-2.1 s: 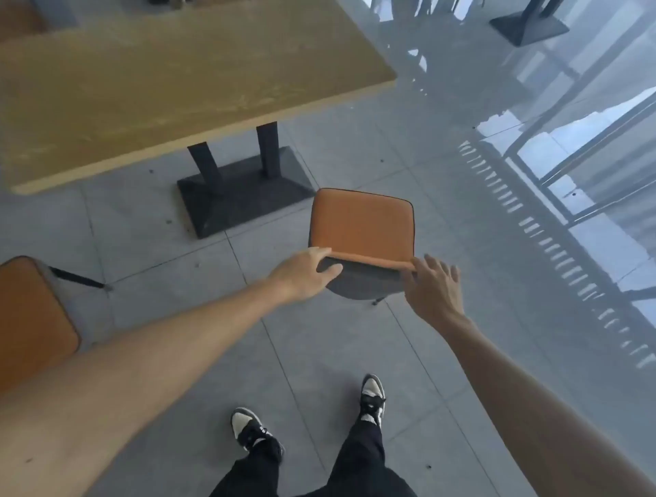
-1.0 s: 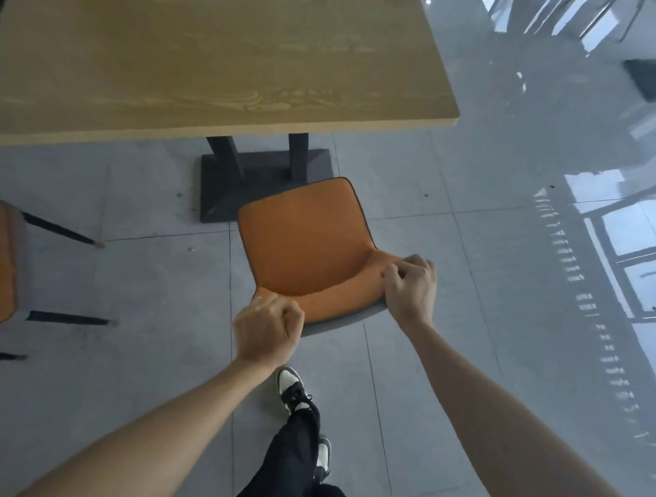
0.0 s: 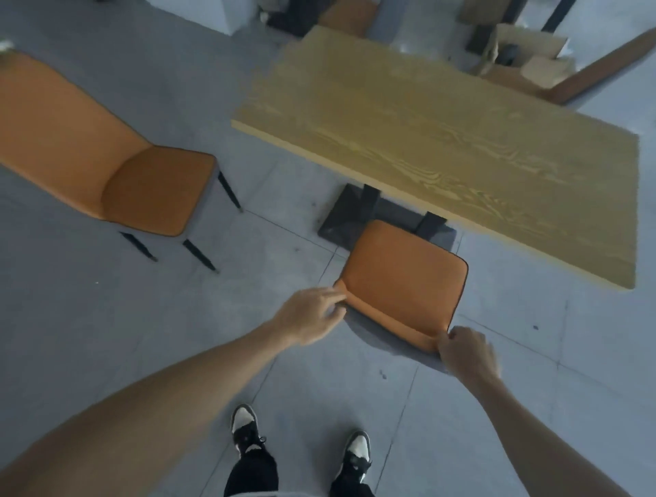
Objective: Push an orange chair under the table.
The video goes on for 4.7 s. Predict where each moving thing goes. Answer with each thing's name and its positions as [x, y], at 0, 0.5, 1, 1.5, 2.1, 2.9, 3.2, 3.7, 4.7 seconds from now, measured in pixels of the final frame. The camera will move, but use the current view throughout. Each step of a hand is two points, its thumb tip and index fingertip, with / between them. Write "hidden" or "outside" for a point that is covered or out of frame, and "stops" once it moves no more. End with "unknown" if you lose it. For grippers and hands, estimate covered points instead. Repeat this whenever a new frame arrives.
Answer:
orange chair: [400, 292] [370, 272] stops
orange chair: [128, 179] [128, 179] [128, 179] [128, 179] [128, 177] [133, 233] [131, 228] [137, 234] [204, 240]
left hand: [342, 306]/[339, 303] [54, 236]/[64, 228] outside outside outside/[5, 95] outside outside outside [65, 187]/[62, 197]
right hand: [448, 334]/[448, 355] [159, 224]/[179, 231] outside/[33, 133] outside/[14, 95] outside outside outside outside [83, 232]/[71, 248]

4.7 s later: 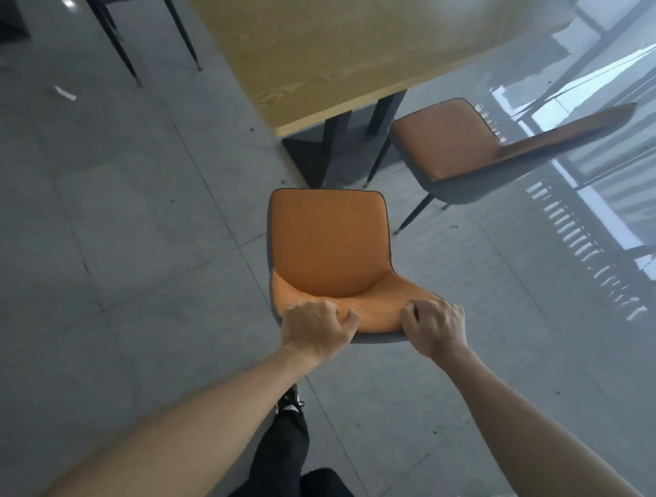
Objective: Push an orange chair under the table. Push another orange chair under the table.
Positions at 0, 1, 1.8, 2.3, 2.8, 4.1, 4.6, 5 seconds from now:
orange chair: [333, 266] [364, 194] [356, 222] stops
orange chair: [118, 15] [118, 15] [118, 15] [118, 15] [118, 15] [118, 15] outside outside
left hand: [352, 304]/[330, 328] [420, 188]/[414, 214] [150, 97]/[144, 136] outside outside outside outside outside
right hand: [416, 307]/[429, 326] [466, 179]/[479, 191] [217, 77]/[224, 84] outside outside outside outside outside

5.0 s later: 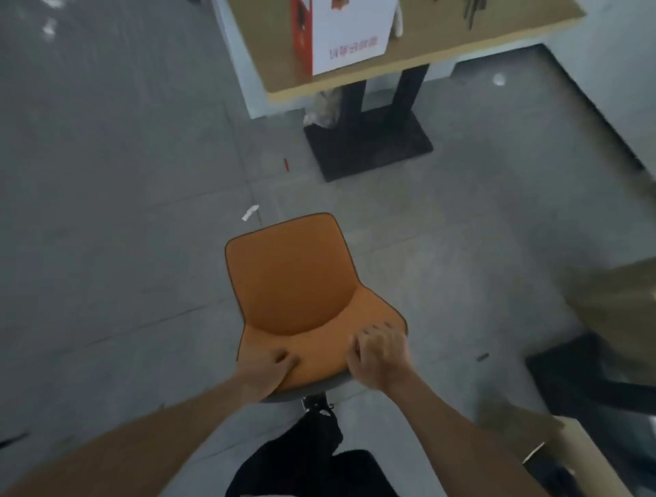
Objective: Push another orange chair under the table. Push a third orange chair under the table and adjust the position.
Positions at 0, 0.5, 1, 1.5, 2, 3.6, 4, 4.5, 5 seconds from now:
orange chair: [302, 305] [304, 294] [322, 372] [301, 405] [243, 422] outside outside outside outside
left hand: [297, 351]/[291, 355] [323, 344]/[321, 369] [417, 431]/[440, 447] [378, 461]/[406, 467] [289, 489]/outside outside outside outside outside
right hand: [353, 339]/[366, 359] [367, 296]/[393, 308] [402, 355]/[424, 345] [348, 382]/[363, 364] [259, 407]/[275, 389] outside/[80, 496] outside outside outside

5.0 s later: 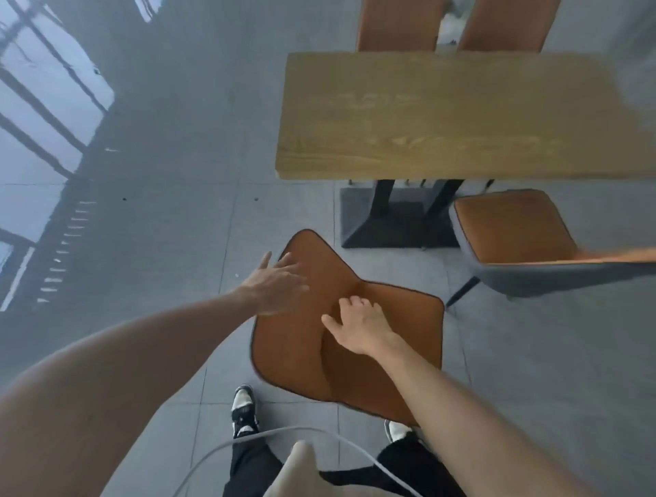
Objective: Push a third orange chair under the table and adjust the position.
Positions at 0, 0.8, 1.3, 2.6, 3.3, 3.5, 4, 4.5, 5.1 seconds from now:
orange chair: [523, 244] [523, 244] [523, 244] [523, 244] [530, 249] [528, 254] [534, 270] [528, 261] [524, 259]
orange chair: [338, 333] [352, 339] [378, 324] [402, 266] [397, 266] [401, 268] [403, 271] [407, 259] [404, 264]
left hand: [301, 292]/[309, 284] [302, 302]/[277, 294] [336, 340]/[313, 343] [463, 277]/[440, 292] [511, 295]/[509, 289] [512, 296]/[513, 296] [514, 300]/[520, 298] [524, 278]/[525, 277] [528, 289]/[530, 288]
right hand: [326, 310]/[345, 301] [259, 335]/[279, 344] [352, 386]/[368, 386] [511, 263]/[508, 275] [621, 278]/[596, 265] [618, 290]/[594, 281] [621, 306]/[621, 291] [609, 289]/[604, 283] [604, 289]/[600, 280]

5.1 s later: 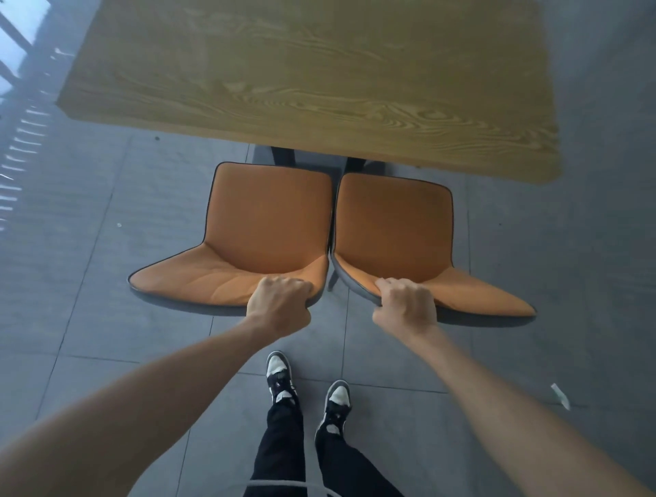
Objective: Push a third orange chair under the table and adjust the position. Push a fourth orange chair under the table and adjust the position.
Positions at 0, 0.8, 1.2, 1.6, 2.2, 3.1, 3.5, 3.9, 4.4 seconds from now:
orange chair: [400, 251] [399, 250] [397, 248] [437, 135] stops
orange chair: [258, 241] [257, 242] [257, 244] outside stops
left hand: [293, 305]/[297, 304] [303, 278]/[279, 303] [302, 278]/[284, 296] [444, 262]/[417, 279] [649, 195]/[609, 213] outside/[615, 5] outside outside outside
right hand: [389, 313]/[388, 303] [391, 282]/[397, 308] [387, 280]/[391, 301] [479, 294]/[472, 293] outside outside outside outside outside

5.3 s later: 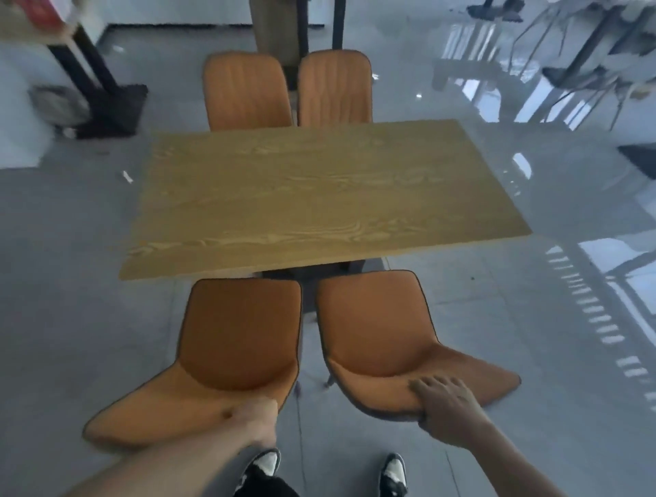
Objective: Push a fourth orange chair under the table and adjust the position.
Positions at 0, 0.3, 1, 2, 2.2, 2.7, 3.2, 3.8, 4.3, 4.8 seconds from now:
orange chair: [387, 343] [399, 343] [415, 350] [408, 342] [414, 347] [406, 340] [409, 342] [408, 338] [410, 331] [409, 330]
orange chair: [228, 359] [254, 368] [279, 378] [277, 368] [279, 367] [276, 360] [279, 362] stops
left hand: [260, 434]/[263, 427] [298, 423]/[303, 424] [340, 451]/[347, 427] [315, 451]/[318, 445] [314, 454]/[318, 445] [312, 435]/[314, 432] [331, 387]/[315, 422] [339, 390]/[314, 421] [337, 388]/[316, 421] [338, 389]/[320, 418]
right hand: [423, 419]/[414, 390] [444, 437]/[425, 412] [476, 430]/[457, 412] [460, 411]/[446, 400] [485, 417]/[468, 407] [460, 408]/[447, 395] [442, 381]/[458, 402] [453, 385]/[471, 402] [457, 369]/[472, 387] [457, 365]/[470, 383]

